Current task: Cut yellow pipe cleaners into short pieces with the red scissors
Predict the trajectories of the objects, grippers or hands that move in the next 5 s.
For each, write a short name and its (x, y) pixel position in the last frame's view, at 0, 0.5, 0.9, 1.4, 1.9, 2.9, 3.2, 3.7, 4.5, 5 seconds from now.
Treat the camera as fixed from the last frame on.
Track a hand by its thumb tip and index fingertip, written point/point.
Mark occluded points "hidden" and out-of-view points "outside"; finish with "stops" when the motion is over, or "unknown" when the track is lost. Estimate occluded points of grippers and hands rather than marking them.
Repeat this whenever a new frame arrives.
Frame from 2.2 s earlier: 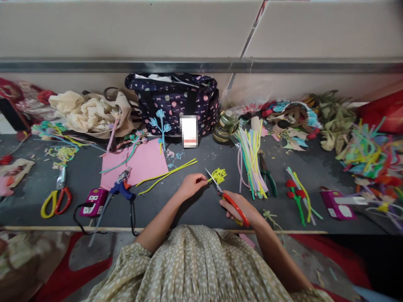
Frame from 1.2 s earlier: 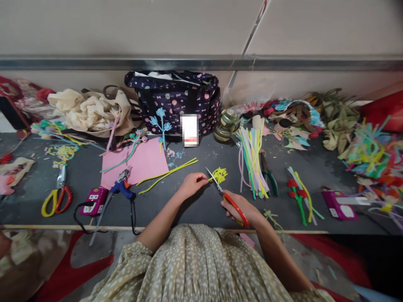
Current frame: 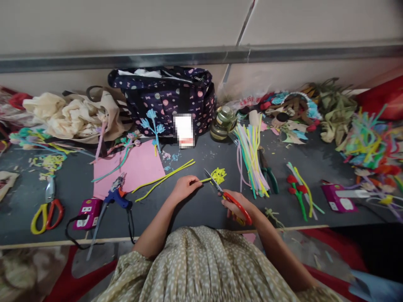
yellow pipe cleaners: (203, 181) (202, 186) (195, 191) (192, 194) (192, 195) (190, 199) (189, 197) (189, 195) (194, 192) (194, 190)
left hand: (202, 183)/(200, 186) (204, 189)/(202, 195) (203, 189)/(202, 191) (201, 185)/(201, 187) (201, 185)/(201, 186) (201, 188)/(201, 188) (201, 189)/(202, 187) (200, 189)/(202, 188) (206, 186)/(206, 187) (206, 184)/(206, 186)
right hand: (221, 201)/(217, 196) (221, 202)/(217, 196) (221, 201)/(216, 199) (222, 206)/(217, 194) (221, 204)/(218, 195) (220, 208)/(216, 198) (218, 208)/(214, 199) (218, 209)/(214, 203) (219, 207)/(216, 203) (219, 205)/(217, 203)

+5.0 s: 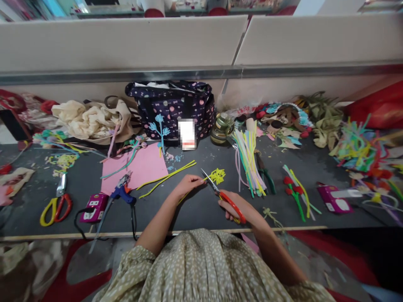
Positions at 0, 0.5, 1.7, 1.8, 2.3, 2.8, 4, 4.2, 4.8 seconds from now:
red-handled scissors: (222, 195) (221, 195) (220, 194) (220, 194) (232, 191) (238, 190) (231, 183) (225, 186) (224, 194)
left hand: (206, 181)/(206, 184) (205, 181)/(206, 185) (200, 186)/(200, 188) (200, 184)/(200, 187) (212, 168)/(212, 169) (236, 154)/(236, 152) (204, 183)/(201, 182) (203, 190)/(200, 189) (196, 182)/(196, 182)
right hand: (218, 201)/(216, 200) (218, 200)/(216, 200) (219, 199)/(215, 198) (217, 202)/(214, 197) (228, 195)/(223, 186) (234, 195)/(229, 185) (224, 185)/(220, 176) (219, 190)/(216, 183) (220, 199)/(219, 194)

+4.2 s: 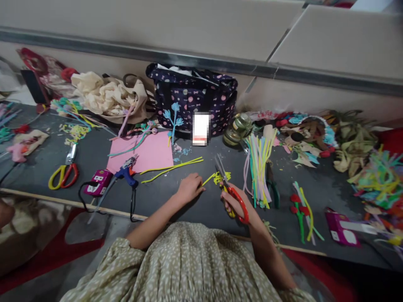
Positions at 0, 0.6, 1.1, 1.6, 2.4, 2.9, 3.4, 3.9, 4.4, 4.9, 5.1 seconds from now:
red-handled scissors: (229, 190) (226, 198) (226, 198) (225, 197) (224, 196) (223, 197) (222, 196) (234, 191) (237, 194) (227, 201) (225, 201)
yellow pipe cleaners: (201, 185) (200, 177) (202, 175) (205, 180) (204, 180) (205, 180) (204, 181) (210, 167) (215, 172) (208, 175) (208, 177)
left hand: (205, 188)/(201, 187) (199, 179)/(199, 178) (201, 179)/(202, 178) (203, 182)/(204, 182) (202, 181)/(204, 181) (202, 182)/(203, 183) (201, 182)/(202, 184) (208, 169)/(208, 171) (213, 174)/(213, 175) (207, 177)/(206, 179) (207, 179)/(206, 181)
right hand: (223, 192)/(220, 184) (221, 202)/(220, 196) (221, 202)/(219, 197) (219, 200)/(217, 195) (218, 199)/(216, 197) (218, 199)/(216, 198) (216, 200)/(216, 199) (227, 192)/(224, 184) (230, 197)/(228, 188) (220, 204)/(218, 200) (219, 204)/(217, 201)

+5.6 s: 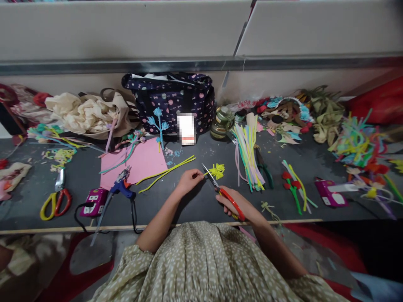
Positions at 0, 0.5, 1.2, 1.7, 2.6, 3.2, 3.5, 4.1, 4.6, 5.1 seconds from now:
red-handled scissors: (222, 191) (221, 191) (222, 189) (221, 188) (218, 190) (228, 183) (232, 184) (226, 189) (221, 191) (220, 189)
yellow pipe cleaners: (204, 174) (205, 175) (203, 176) (201, 177) (201, 177) (204, 158) (210, 156) (204, 165) (203, 171) (204, 172)
left hand: (204, 176)/(203, 178) (205, 176)/(204, 179) (201, 177)/(202, 179) (200, 181)/(199, 184) (199, 180)/(198, 184) (202, 161)/(201, 165) (207, 160)/(207, 163) (203, 169)/(202, 173) (203, 173)/(201, 176) (203, 174)/(202, 178)
right hand: (216, 196)/(215, 194) (216, 195)/(215, 193) (215, 193)/(216, 193) (215, 192)/(215, 192) (215, 194)/(215, 193) (220, 188)/(219, 179) (224, 188)/(223, 180) (221, 197)/(218, 189) (216, 196)/(215, 194) (216, 194)/(215, 194)

